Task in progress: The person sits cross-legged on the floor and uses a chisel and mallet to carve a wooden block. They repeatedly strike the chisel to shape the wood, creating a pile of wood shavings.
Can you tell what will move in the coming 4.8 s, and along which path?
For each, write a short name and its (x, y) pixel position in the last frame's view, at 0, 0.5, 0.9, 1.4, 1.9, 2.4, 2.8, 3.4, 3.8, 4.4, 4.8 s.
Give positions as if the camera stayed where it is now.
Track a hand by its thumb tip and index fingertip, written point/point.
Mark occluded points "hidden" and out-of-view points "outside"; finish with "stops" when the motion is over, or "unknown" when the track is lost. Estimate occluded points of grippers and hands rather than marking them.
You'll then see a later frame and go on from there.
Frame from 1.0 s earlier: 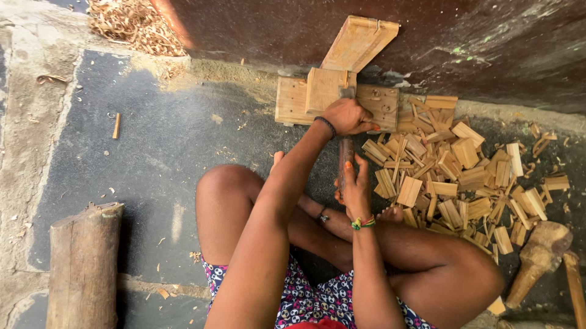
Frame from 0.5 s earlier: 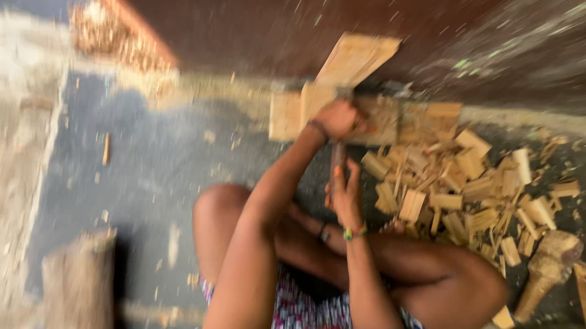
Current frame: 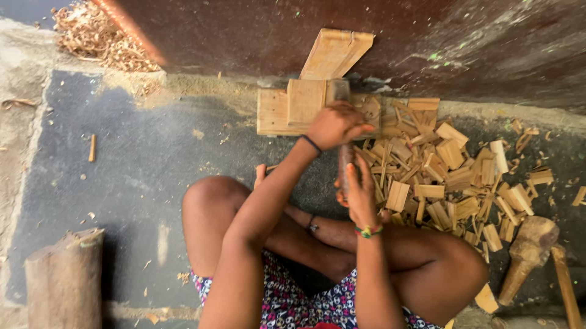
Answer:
wooden-handled chisel: (345, 144) (342, 174) (341, 169) (338, 162) (339, 146) (334, 132) (334, 137) (358, 163) (360, 169) (357, 171) (348, 174)
left hand: (373, 129)/(364, 125) (374, 164)/(367, 159) (372, 154)/(360, 150) (370, 144)/(357, 143) (374, 130)/(352, 130) (373, 113)/(354, 114) (363, 114)/(353, 112) (320, 118)/(317, 103) (320, 115)/(315, 108) (343, 122)/(322, 87) (376, 165)/(366, 157)
right hand: (349, 165)/(351, 151) (346, 200)/(351, 181) (349, 193)/(352, 175) (346, 185)/(348, 168) (345, 168)/(347, 153) (337, 148)/(342, 136) (343, 152)/(341, 138) (363, 182)/(365, 168) (366, 194)/(368, 178) (363, 196)/(366, 180) (356, 196)/(355, 179)

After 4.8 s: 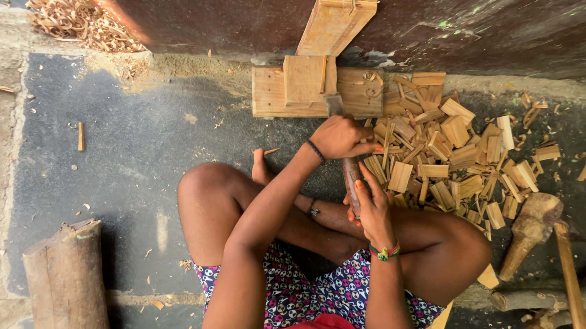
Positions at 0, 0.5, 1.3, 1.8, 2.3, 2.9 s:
wooden-handled chisel: (349, 159) (345, 156) (340, 149) (336, 141) (334, 118) (354, 132)
left hand: (379, 149)/(368, 140) (373, 141)/(364, 137) (370, 138)/(356, 134) (369, 132)/(344, 126) (368, 108)/(348, 104) (343, 122)/(339, 111)
right hand: (357, 182)/(357, 164) (356, 180)/(355, 162) (349, 172)/(349, 158) (343, 164)/(344, 149) (339, 137)/(342, 124) (364, 158)/(361, 141)

